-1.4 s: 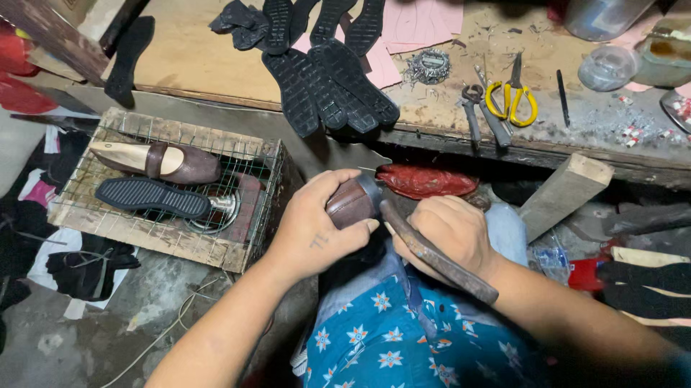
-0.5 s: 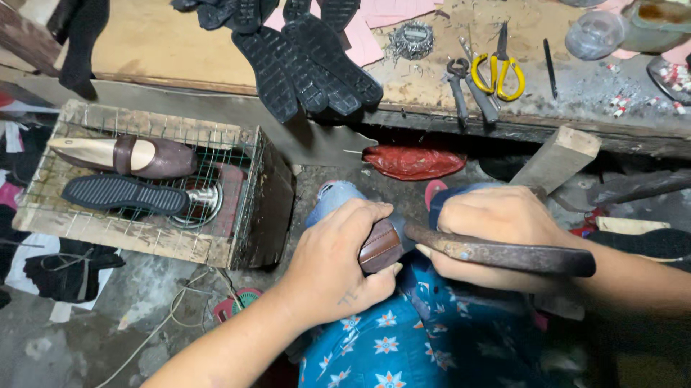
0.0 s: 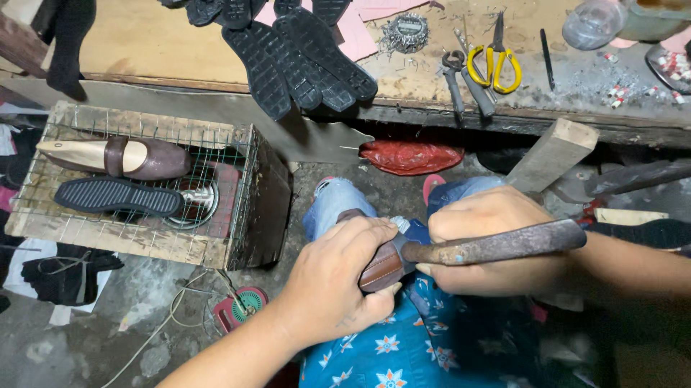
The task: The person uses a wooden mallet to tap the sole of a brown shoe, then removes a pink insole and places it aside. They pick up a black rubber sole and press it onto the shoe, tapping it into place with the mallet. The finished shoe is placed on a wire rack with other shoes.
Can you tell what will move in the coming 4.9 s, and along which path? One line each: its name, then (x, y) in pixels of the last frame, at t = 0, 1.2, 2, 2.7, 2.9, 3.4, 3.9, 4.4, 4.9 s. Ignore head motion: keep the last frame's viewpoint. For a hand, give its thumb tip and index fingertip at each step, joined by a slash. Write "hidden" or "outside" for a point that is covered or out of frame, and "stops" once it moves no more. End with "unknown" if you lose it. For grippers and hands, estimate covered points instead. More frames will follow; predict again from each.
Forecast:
wooden-handled cobbler's hammer: (486, 248) (417, 276) (403, 225) (384, 178) (364, 155) (389, 220) (399, 224) (363, 197) (368, 186)
brown strapped shoe on wooden last, with black sole: (383, 262) (294, 195) (313, 187) (311, 183) (300, 168) (303, 194) (319, 243) stops
left hand: (393, 289)/(396, 231) (280, 208)/(306, 184) (307, 197)/(320, 184) (300, 196)/(315, 185) (295, 186)/(308, 173) (290, 224)/(313, 198) (295, 165)/(281, 168) (310, 164)/(284, 168) (286, 161)/(284, 171)
right hand: (431, 276)/(464, 260) (371, 271)/(380, 259) (366, 236)/(386, 228) (345, 198)/(362, 198) (335, 179)/(350, 187) (350, 249)/(356, 217) (373, 244)/(370, 239) (355, 231)/(374, 222) (334, 207)/(347, 200)

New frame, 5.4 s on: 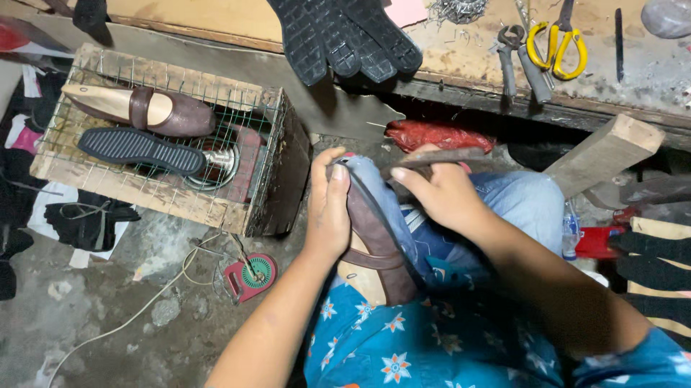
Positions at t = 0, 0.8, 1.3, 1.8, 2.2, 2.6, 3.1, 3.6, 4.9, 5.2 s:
wooden-handled cobbler's hammer: (434, 158) (475, 214) (418, 242) (411, 240) (417, 252) (446, 274) (429, 266) (437, 280) (402, 212) (428, 242)
brown strapped shoe on wooden last, with black sole: (373, 242) (353, 216) (349, 217) (346, 213) (348, 217) (345, 222) (345, 218) (343, 218) (351, 217) (351, 220)
left hand: (337, 174)/(341, 156) (326, 149)/(299, 135) (323, 146)/(306, 141) (321, 144)/(306, 140) (321, 148)/(306, 141) (304, 154)/(300, 156) (313, 144)/(310, 152) (311, 146)/(303, 147) (323, 150)/(302, 142) (323, 157)/(305, 147)
right hand: (400, 176)/(406, 172) (442, 235)/(443, 214) (406, 247)/(408, 239) (403, 247)/(406, 239) (409, 256)/(415, 250) (434, 280)/(439, 271) (422, 271)/(430, 265) (426, 277)/(433, 272) (385, 219)/(397, 218) (413, 254)/(428, 248)

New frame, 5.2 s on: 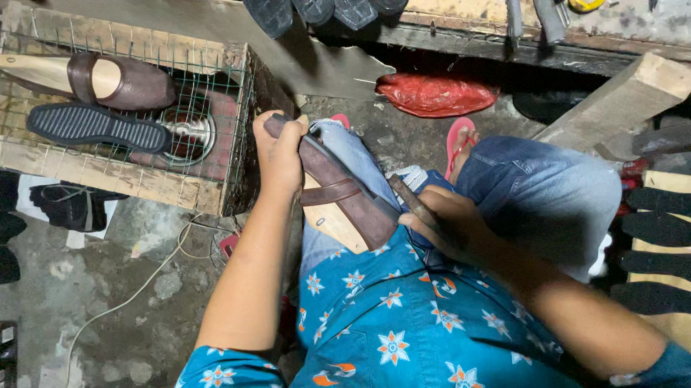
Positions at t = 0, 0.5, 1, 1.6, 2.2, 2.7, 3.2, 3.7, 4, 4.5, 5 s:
wooden-handled cobbler's hammer: (419, 210) (396, 201) (401, 212) (399, 212) (413, 221) (412, 175) (418, 144) (386, 152) (392, 153) (383, 185) (454, 176)
brown strapped shoe on wooden last, with black sole: (337, 190) (341, 190) (343, 192) (341, 190) (344, 191) (347, 195) (328, 156) (338, 170) (353, 191) (335, 179) (340, 179)
left hand: (299, 121)/(280, 111) (308, 116)/(288, 106) (311, 117)/(292, 106) (314, 115)/(296, 104) (317, 112)/(297, 103) (331, 122)/(300, 107) (313, 31)/(319, 35) (278, 69)/(315, 69) (316, 114)/(330, 91) (283, 91)/(310, 82) (387, 196)/(338, 131)
right hand: (403, 224)/(419, 216) (384, 213)/(403, 213) (389, 221)/(410, 223) (387, 219)/(403, 217) (395, 226)/(417, 224) (383, 202)/(387, 203) (377, 145)/(381, 138) (348, 146)/(362, 140) (356, 145)/(369, 138) (356, 181)/(368, 173) (405, 178)/(411, 171)

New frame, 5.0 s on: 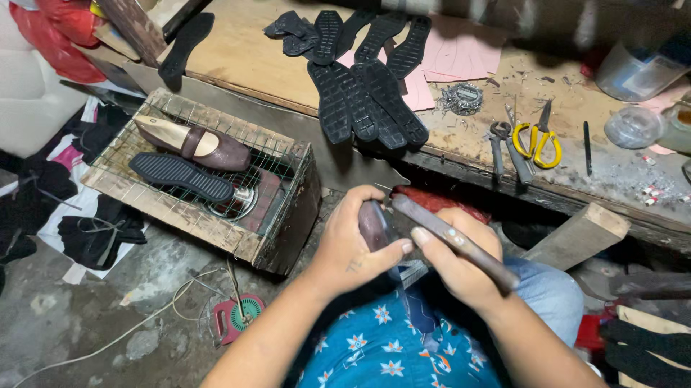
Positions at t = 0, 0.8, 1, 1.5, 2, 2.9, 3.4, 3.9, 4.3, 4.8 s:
wooden-handled cobbler's hammer: (453, 239) (462, 257) (454, 244) (454, 278) (506, 276) (474, 272) (473, 267) (449, 241) (436, 239) (396, 226)
brown strapped shoe on wooden last, with black sole: (374, 228) (373, 200) (406, 240) (382, 253) (394, 250) (399, 253) (397, 253) (393, 250) (389, 246) (400, 256)
left hand: (405, 246)/(379, 196) (407, 220)/(373, 155) (421, 277)/(403, 198) (345, 214)/(361, 227) (368, 211)/(363, 205) (378, 226)/(368, 212) (375, 225)/(362, 211) (360, 220)/(357, 203) (352, 216)/(357, 201) (358, 213)/(365, 202)
right hand: (419, 235)/(424, 233) (417, 250)/(431, 236) (411, 256)/(440, 221) (409, 293)/(420, 255) (478, 280)/(487, 276) (449, 275)/(465, 273) (447, 272)/(463, 269) (420, 248)/(448, 248) (411, 245)/(436, 242) (378, 230)/(395, 223)

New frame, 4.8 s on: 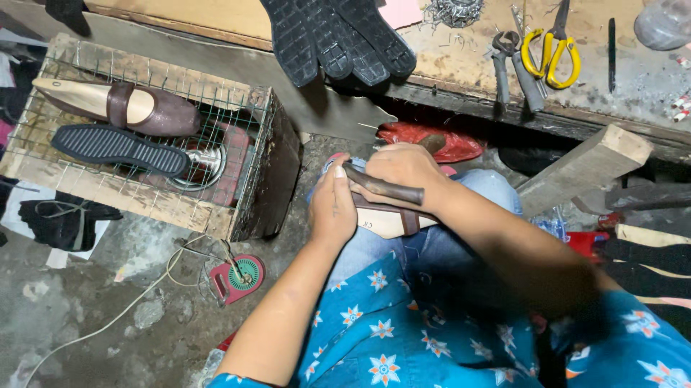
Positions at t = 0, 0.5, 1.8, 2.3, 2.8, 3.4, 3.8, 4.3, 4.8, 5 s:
wooden-handled cobbler's hammer: (382, 185) (541, 184) (516, 50) (517, 46) (560, 73) stops
brown strapped shoe on wooden last, with black sole: (391, 213) (430, 212) (392, 228) (371, 188) (409, 169) (397, 173) (396, 190) (374, 177) (372, 170) (374, 155)
left hand: (338, 172)/(345, 156) (431, 225)/(392, 163) (351, 217)/(359, 214) (308, 214)/(343, 200) (344, 203)/(345, 177) (327, 211)/(330, 183) (319, 215)/(343, 199) (301, 216)/(365, 216) (300, 207)/(387, 214) (298, 197)/(393, 207)
right hand: (363, 190)/(381, 180) (510, 170)/(513, 181) (494, 68)/(510, 41) (514, 52)/(537, 21) (521, 86)/(483, 59) (484, 106)/(469, 59) (477, 128)/(470, 89) (481, 96)/(445, 88) (445, 106)/(438, 64) (442, 92)/(432, 53)

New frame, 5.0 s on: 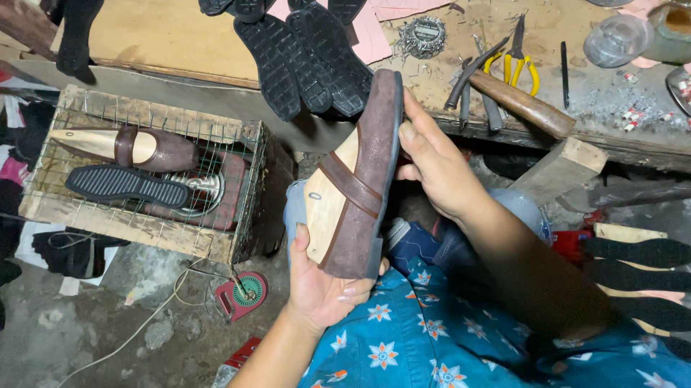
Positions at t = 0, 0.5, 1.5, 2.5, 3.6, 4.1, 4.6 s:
brown strapped shoe on wooden last, with black sole: (356, 181) (343, 168) outside outside outside outside hidden
brown strapped shoe on wooden last: hidden hidden outside outside outside outside (173, 71)
left hand: (292, 223)/(375, 227) (285, 219)/(353, 210) outside outside outside unknown
right hand: (407, 129)/(400, 91) (384, 144)/(381, 99) (454, 203)/(460, 192) (454, 197)/(464, 187) (448, 182)/(449, 162) (442, 172)/(451, 161) (439, 186)/(442, 179)

